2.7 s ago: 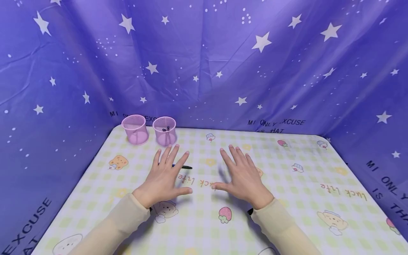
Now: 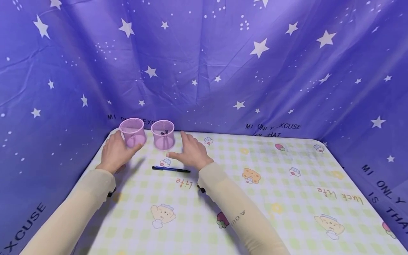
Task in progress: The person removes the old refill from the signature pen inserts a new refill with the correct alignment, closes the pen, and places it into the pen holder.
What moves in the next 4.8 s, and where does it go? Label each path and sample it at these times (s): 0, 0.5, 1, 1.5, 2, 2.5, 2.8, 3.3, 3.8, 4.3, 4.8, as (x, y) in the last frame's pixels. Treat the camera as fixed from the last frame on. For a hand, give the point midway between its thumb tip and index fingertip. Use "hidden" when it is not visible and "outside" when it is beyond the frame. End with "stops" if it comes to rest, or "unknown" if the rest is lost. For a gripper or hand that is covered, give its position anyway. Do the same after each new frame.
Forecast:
left hand: (136, 140) (130, 135) (129, 135) (129, 134) (132, 133) (135, 133) stops
right hand: (179, 142) (174, 137) (169, 138) (170, 135) stops

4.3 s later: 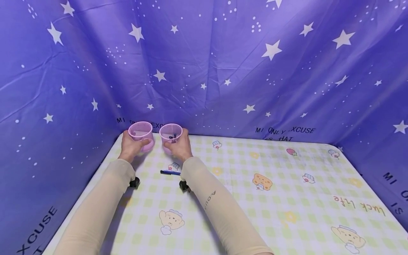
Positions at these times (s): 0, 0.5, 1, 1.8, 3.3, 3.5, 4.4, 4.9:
pink mesh pen holder: (142, 137) (142, 137) (145, 137) (149, 137) (157, 138) (158, 138) (163, 138) (164, 139)
pink mesh pen holder with refills: (171, 138) (172, 138) (174, 139) (178, 140) (186, 140) (186, 140) (190, 141) (192, 141)
left hand: (145, 136) (145, 136) (148, 136) (153, 137) (161, 137) (162, 138) (167, 138) (168, 138)
right hand: (177, 137) (177, 138) (179, 138) (183, 138) (190, 139) (191, 139) (195, 141) (197, 141)

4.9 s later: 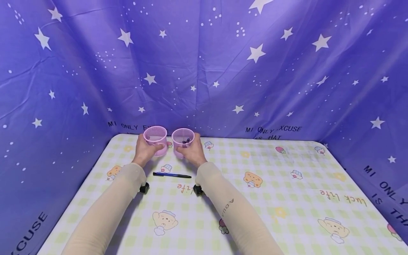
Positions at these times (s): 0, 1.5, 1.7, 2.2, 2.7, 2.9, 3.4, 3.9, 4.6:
pink mesh pen holder: (156, 141) (160, 142) (160, 142) (162, 142) (163, 142) (164, 142) (166, 143) (167, 143) (170, 143)
pink mesh pen holder with refills: (184, 142) (189, 143) (190, 143) (192, 144) (194, 143) (195, 143) (196, 144) (198, 144) (200, 144)
left hand: (160, 140) (163, 141) (164, 141) (166, 141) (167, 141) (168, 142) (170, 142) (172, 142) (174, 143)
right hand: (188, 142) (194, 142) (195, 142) (197, 142) (199, 143) (200, 143) (202, 143) (203, 143) (205, 143)

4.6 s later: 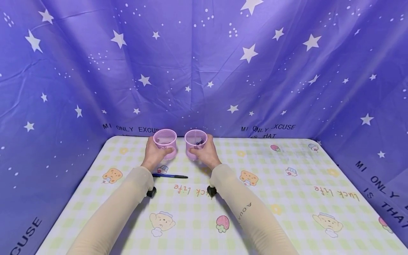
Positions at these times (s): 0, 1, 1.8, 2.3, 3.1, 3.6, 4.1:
pink mesh pen holder: (166, 144) (170, 144) (172, 145) (174, 145) (177, 146) stops
pink mesh pen holder with refills: (196, 145) (199, 145) (202, 145) (204, 146) (206, 146) stops
left hand: (169, 143) (174, 144) (177, 144) (178, 144) (182, 145) stops
right hand: (201, 143) (204, 143) (207, 144) (209, 144) (211, 144) unknown

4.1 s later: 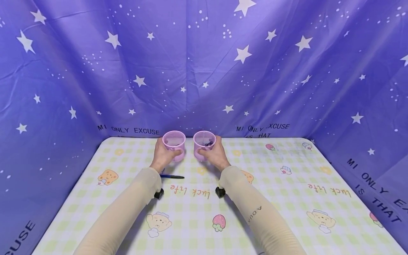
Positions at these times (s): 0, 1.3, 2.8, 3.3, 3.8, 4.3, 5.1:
left hand: (179, 145) (176, 146) (167, 155) (169, 162) (170, 166) (169, 171) (167, 178)
right hand: (210, 144) (210, 143) (209, 159) (199, 165) (191, 168) (186, 172) (181, 176)

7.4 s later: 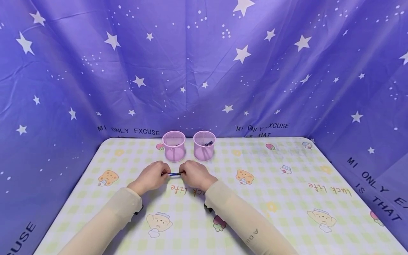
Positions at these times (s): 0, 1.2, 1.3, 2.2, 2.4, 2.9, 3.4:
blue and black signature pen: (174, 174) (183, 173) (184, 172) (188, 174) (188, 175) (187, 172) (187, 171)
left hand: (174, 176) (182, 174) (183, 174) (187, 176) stops
right hand: (186, 175) (196, 174) (196, 174) (200, 174) (201, 175) stops

